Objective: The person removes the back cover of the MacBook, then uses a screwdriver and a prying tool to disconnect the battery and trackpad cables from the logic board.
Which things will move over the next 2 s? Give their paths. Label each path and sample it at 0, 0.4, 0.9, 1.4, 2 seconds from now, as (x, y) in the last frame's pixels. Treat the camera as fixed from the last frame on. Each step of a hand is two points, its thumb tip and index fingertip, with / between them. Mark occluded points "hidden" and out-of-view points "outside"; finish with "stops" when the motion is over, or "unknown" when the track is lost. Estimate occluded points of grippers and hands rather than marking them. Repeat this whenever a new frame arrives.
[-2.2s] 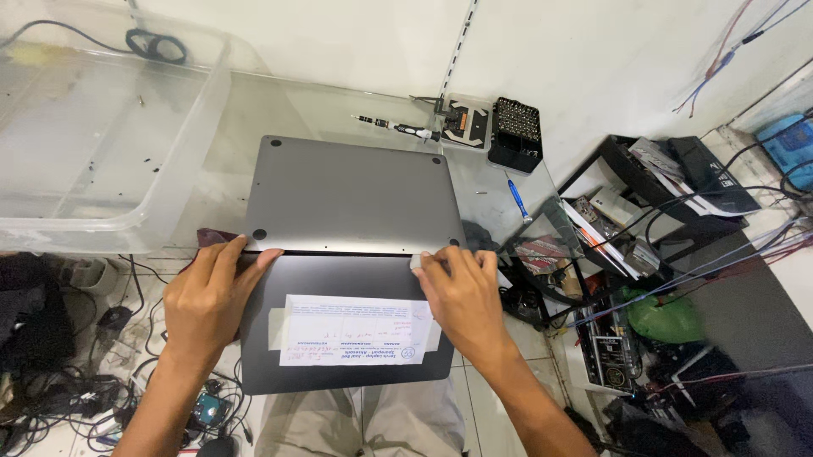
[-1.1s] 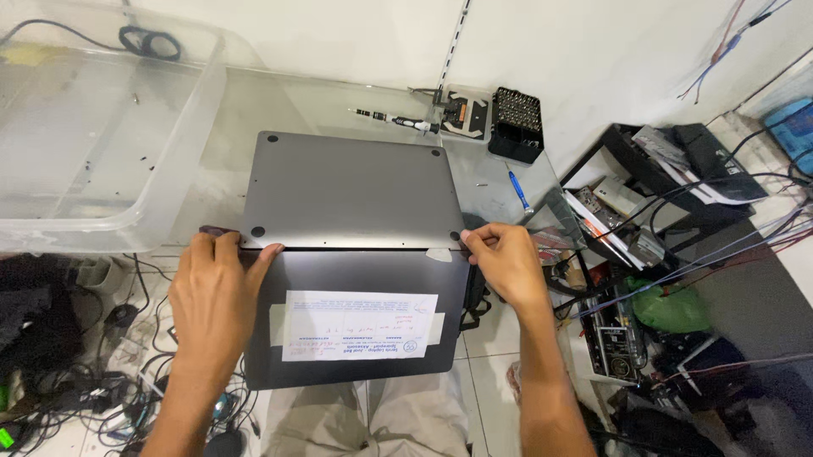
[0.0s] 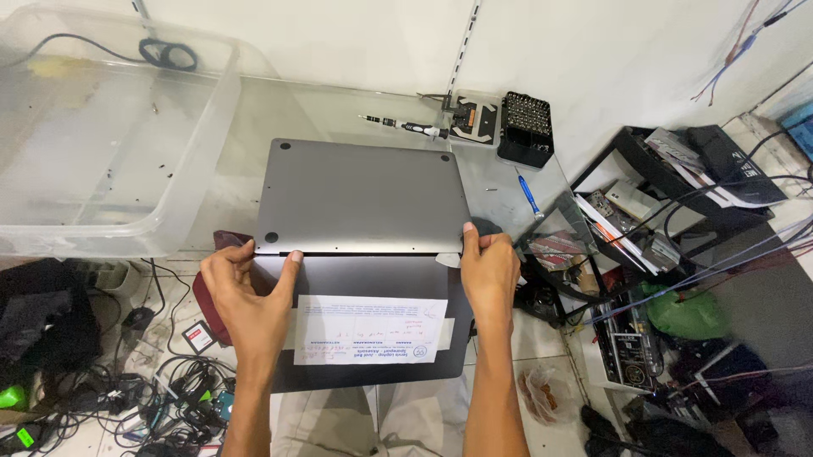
left hand: (299, 257)/(253, 252) (298, 257)/(252, 252) (288, 249)/(252, 251) (269, 242)/(251, 251) (254, 238)/(235, 243)

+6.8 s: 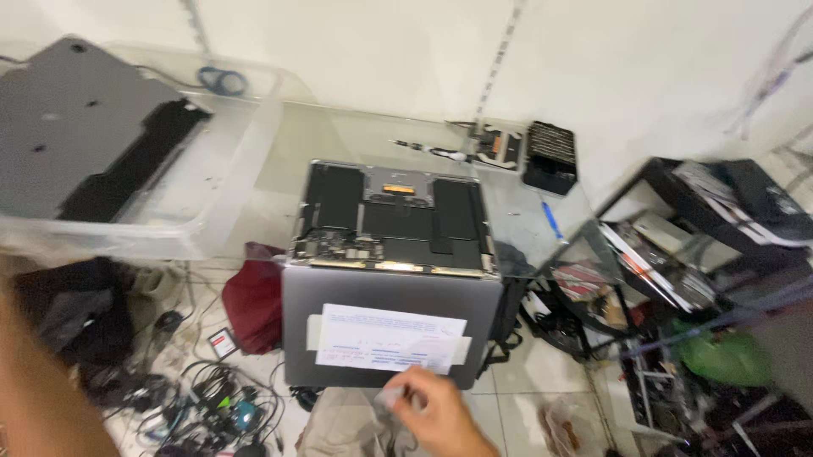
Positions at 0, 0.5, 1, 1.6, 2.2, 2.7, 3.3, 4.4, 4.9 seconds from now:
gray MacBook back cover: (86, 131) (86, 131) (77, 116) (80, 133) stops
small white plastic prying pick: (389, 396) (220, 210) (74, 168) (243, 155) (506, 194) (505, 216) stops
right hand: (390, 399)/(385, 394) (211, 222)/(218, 217) (82, 178)/(81, 169) (246, 166)/(231, 139) (512, 191)/(509, 192) (512, 211)/(514, 203) (398, 214)/(393, 214) (359, 229)/(361, 228) (359, 233)/(358, 225)

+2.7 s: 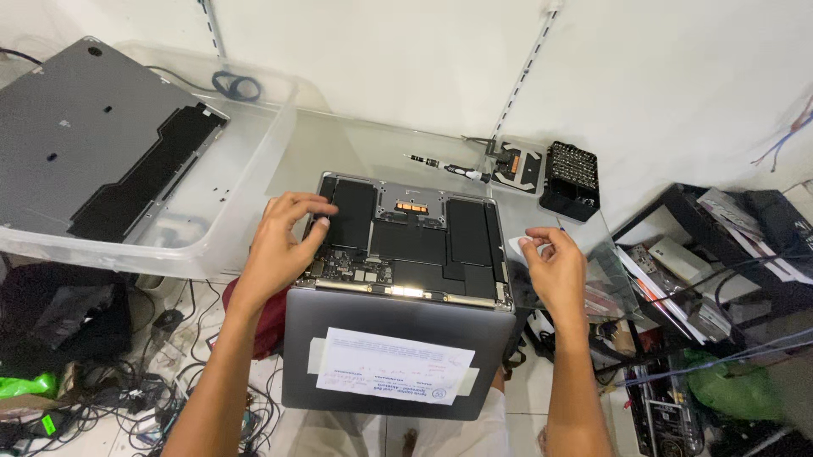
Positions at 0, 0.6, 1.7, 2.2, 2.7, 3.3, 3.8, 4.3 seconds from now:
left hand: (324, 224)/(336, 213) (325, 237)/(335, 236) (313, 237)/(325, 234) stops
right hand: (526, 242)/(528, 234) (407, 246)/(402, 246) (365, 257)/(368, 256) (365, 261)/(364, 253) (364, 259)/(366, 253) (354, 254)/(359, 254) (355, 252)/(361, 255) (355, 262)/(358, 255)

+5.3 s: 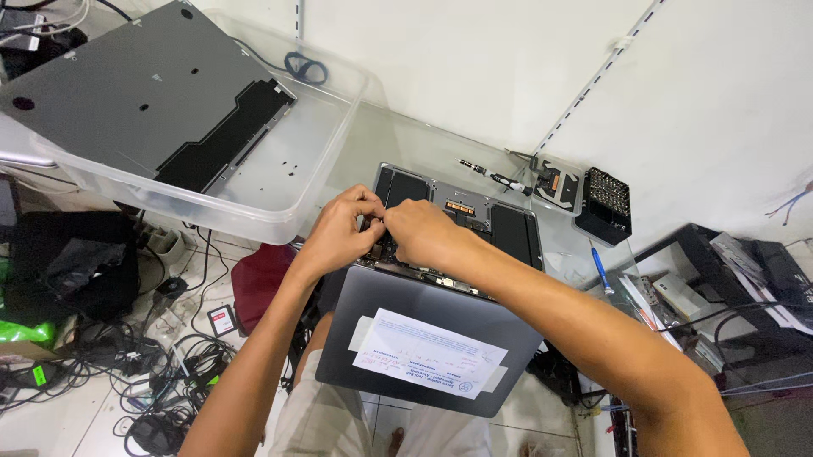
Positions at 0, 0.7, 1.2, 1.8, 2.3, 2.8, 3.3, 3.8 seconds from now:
left hand: (378, 226)/(386, 225) (377, 224)/(387, 226) (393, 244)/(397, 244) stops
right hand: (400, 246)/(402, 237) (409, 241)/(406, 234) (450, 237)/(426, 246) (440, 239)/(420, 248) (429, 244)/(425, 243) (423, 250)/(428, 249) (427, 245)/(427, 247) (420, 249)/(424, 245)

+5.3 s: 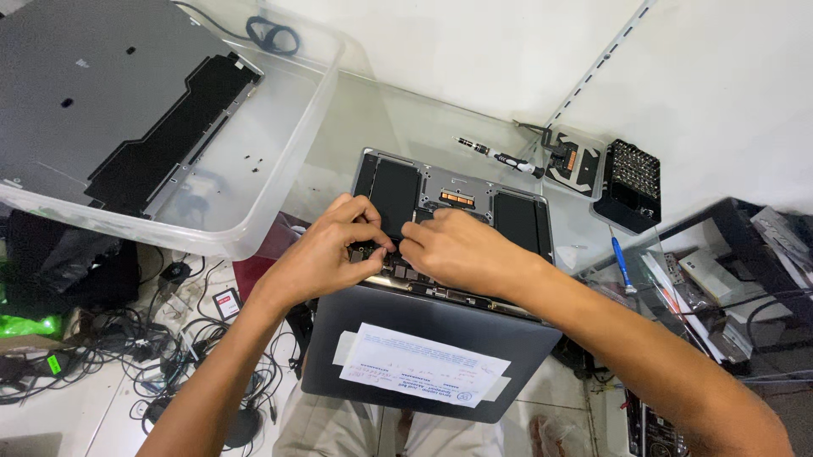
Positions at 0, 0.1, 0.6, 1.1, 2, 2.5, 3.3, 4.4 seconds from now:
left hand: (382, 256)/(384, 251) (382, 256)/(383, 252) (380, 256)/(381, 255) (381, 255)/(380, 252) (374, 242)/(368, 251) (377, 247)/(367, 253) (373, 248)/(370, 250) (393, 251)/(389, 251)
right hand: (413, 252)/(414, 251) (415, 251)/(414, 252) (404, 257)/(411, 256) (408, 255)/(411, 256) (393, 255)/(393, 253) (386, 260)/(389, 249) (395, 257)/(395, 251) (440, 251)/(407, 255)

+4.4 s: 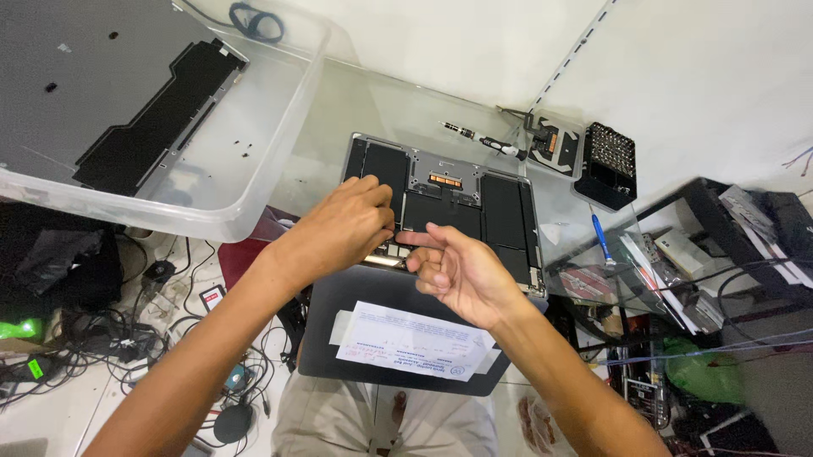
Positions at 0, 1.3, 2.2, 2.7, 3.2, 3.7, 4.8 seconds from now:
left hand: (386, 231)/(382, 232) (379, 222)/(382, 226) (371, 230)/(384, 232) (375, 230)/(384, 236) (373, 230)/(384, 236) (374, 236)/(382, 230) (370, 242)/(380, 238)
right hand: (430, 229)/(399, 235) (444, 233)/(409, 227) (431, 235)/(396, 237) (427, 238)/(395, 235) (430, 241)/(395, 234) (424, 239)/(398, 230) (405, 219)/(405, 223)

